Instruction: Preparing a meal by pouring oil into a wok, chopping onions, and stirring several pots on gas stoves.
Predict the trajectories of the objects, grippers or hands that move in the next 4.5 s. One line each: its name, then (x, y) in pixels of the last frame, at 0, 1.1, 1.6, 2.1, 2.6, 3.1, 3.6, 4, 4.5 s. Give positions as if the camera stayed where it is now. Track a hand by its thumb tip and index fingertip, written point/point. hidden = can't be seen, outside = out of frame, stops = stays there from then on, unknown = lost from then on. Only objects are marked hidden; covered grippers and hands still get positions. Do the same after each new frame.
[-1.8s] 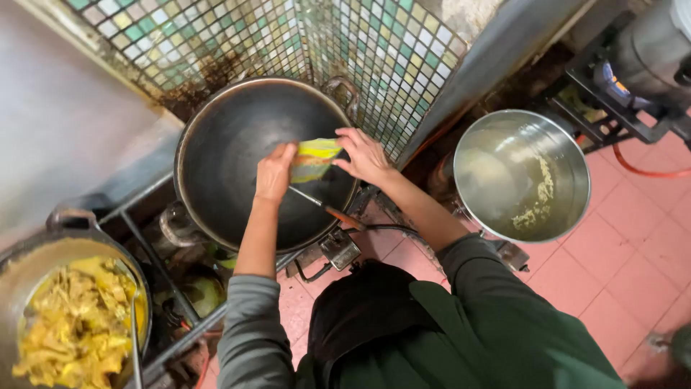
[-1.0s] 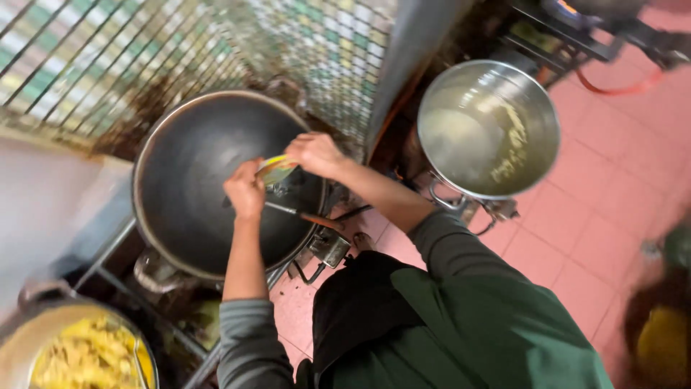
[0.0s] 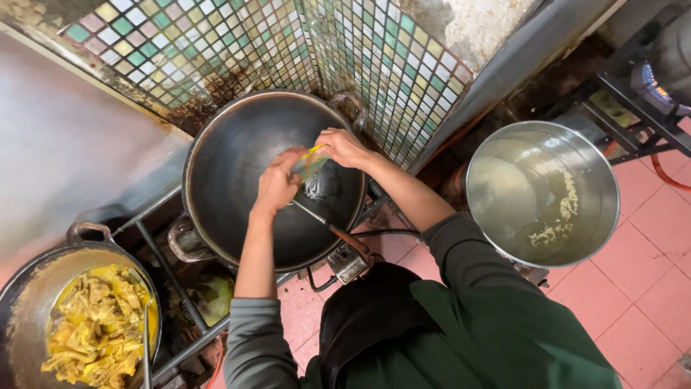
small yellow plastic oil packet: (311, 162) (289, 154) (294, 156) (299, 165) (288, 163) (302, 170) (295, 172) (292, 166) (293, 177)
left hand: (293, 176)/(304, 152) (272, 155)/(274, 156) (270, 142)/(269, 140) (272, 140)/(270, 142) (271, 156)/(271, 151) (289, 155)/(276, 148) (277, 162)/(277, 155) (277, 164)/(278, 158) (291, 171)/(279, 164)
right hand: (319, 150)/(317, 148) (305, 142)/(301, 138) (297, 128)/(288, 126) (282, 131)/(281, 128) (294, 149)/(289, 139) (295, 141)/(291, 138) (301, 153)/(295, 148) (302, 158)/(296, 151) (299, 164)/(287, 154)

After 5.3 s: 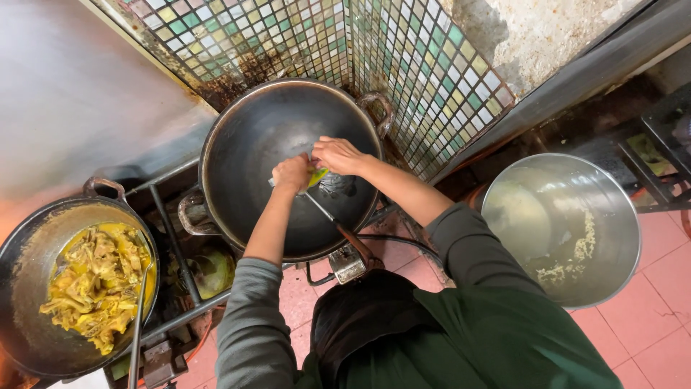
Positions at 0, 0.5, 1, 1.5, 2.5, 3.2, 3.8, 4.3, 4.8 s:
small yellow plastic oil packet: (316, 174) (305, 185) (318, 170) (321, 166) (416, 252) outside outside outside outside
left hand: (316, 167)/(306, 163) (313, 174)/(313, 176) (319, 168)/(315, 168) (329, 172)/(328, 172) (363, 265)/(375, 258) outside outside outside outside
right hand: (319, 166)/(320, 161) (322, 169)/(321, 169) (323, 163)/(320, 161) (335, 183)/(330, 165) (418, 272)/(419, 259) outside outside outside outside

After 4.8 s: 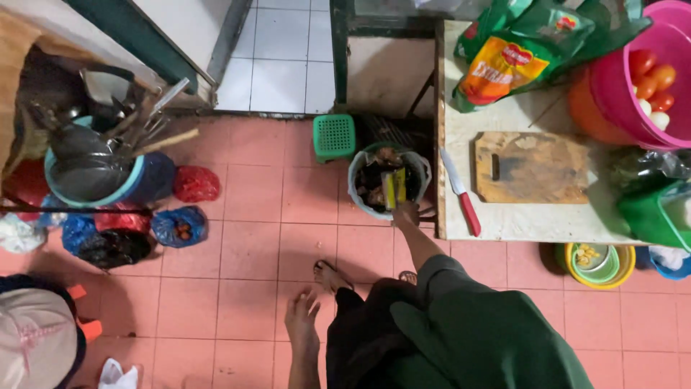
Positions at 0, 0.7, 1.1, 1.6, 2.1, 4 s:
left hand: (301, 295)/(304, 289) (205, 112)/(210, 109) (164, 2)/(170, 4) outside outside unknown
right hand: (391, 200)/(407, 188) (342, 148)/(348, 152) (260, 17)/(260, 18) outside outside outside

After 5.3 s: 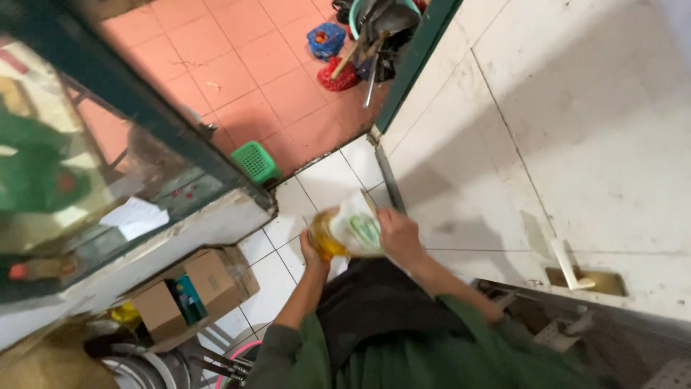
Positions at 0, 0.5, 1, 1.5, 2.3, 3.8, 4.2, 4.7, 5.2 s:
large Sania cooking oil pouch: (345, 230) (319, 127) (291, 15) outside outside outside outside outside outside
red-handled kitchen knife: hidden (38, 83) (38, 83) (38, 83) (47, 78) outside outside outside outside
left hand: (304, 231)/(323, 218) (277, 99)/(279, 92) outside outside outside outside outside (27, 73)/(29, 77) (53, 86)/(59, 96)
right hand: (384, 223)/(378, 215) (318, 75)/(322, 68) outside outside (17, 49)/(7, 58) outside outside outside outside

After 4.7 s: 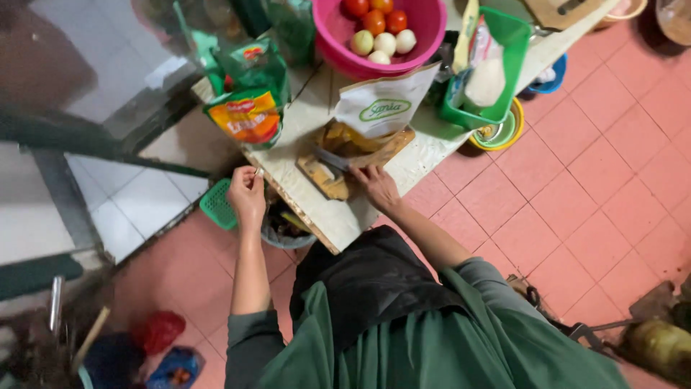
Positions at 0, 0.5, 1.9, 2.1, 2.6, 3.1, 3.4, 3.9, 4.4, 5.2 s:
large Sania cooking oil pouch: (375, 117) (367, 117) (678, 318) outside outside outside outside outside outside outside
left hand: (260, 174)/(256, 170) (279, 185)/(275, 177) (601, 254)/(607, 275) (665, 258)/(661, 270) outside outside outside outside outside outside
right hand: (364, 182)/(350, 166) (367, 97)/(380, 65) outside outside outside outside outside outside outside outside

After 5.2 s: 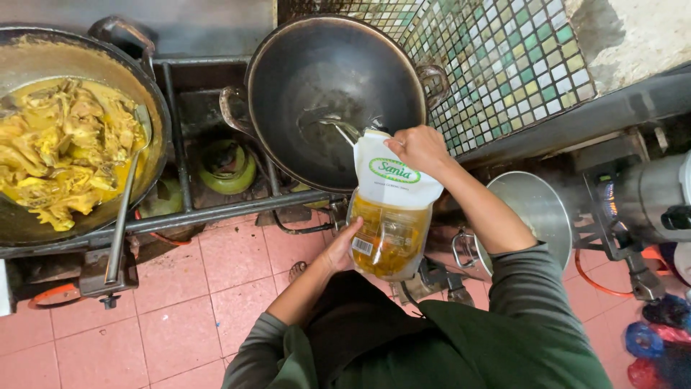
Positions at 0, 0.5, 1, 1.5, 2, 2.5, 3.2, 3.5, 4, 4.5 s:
large Sania cooking oil pouch: (393, 203) (423, 196) (436, 204) (425, 203) (414, 218) (408, 229) (407, 197) (418, 201) (406, 184) (397, 263)
left hand: (361, 217)/(379, 220) (388, 203)/(403, 209) (399, 211)/(408, 214) (387, 222)/(393, 209) (381, 235)/(388, 229) (378, 242)/(392, 242) (376, 207)/(388, 212) (385, 205)/(393, 212) (353, 183)/(364, 187) (359, 235)/(370, 238)
right hand: (387, 143)/(396, 145) (431, 135)/(439, 137) (454, 146)/(463, 152) (452, 148)/(464, 161) (424, 160)/(437, 168) (400, 169)/(412, 170) (412, 136)/(423, 141) (430, 139)/(438, 145) (450, 147)/(455, 155) (463, 299)/(469, 302)

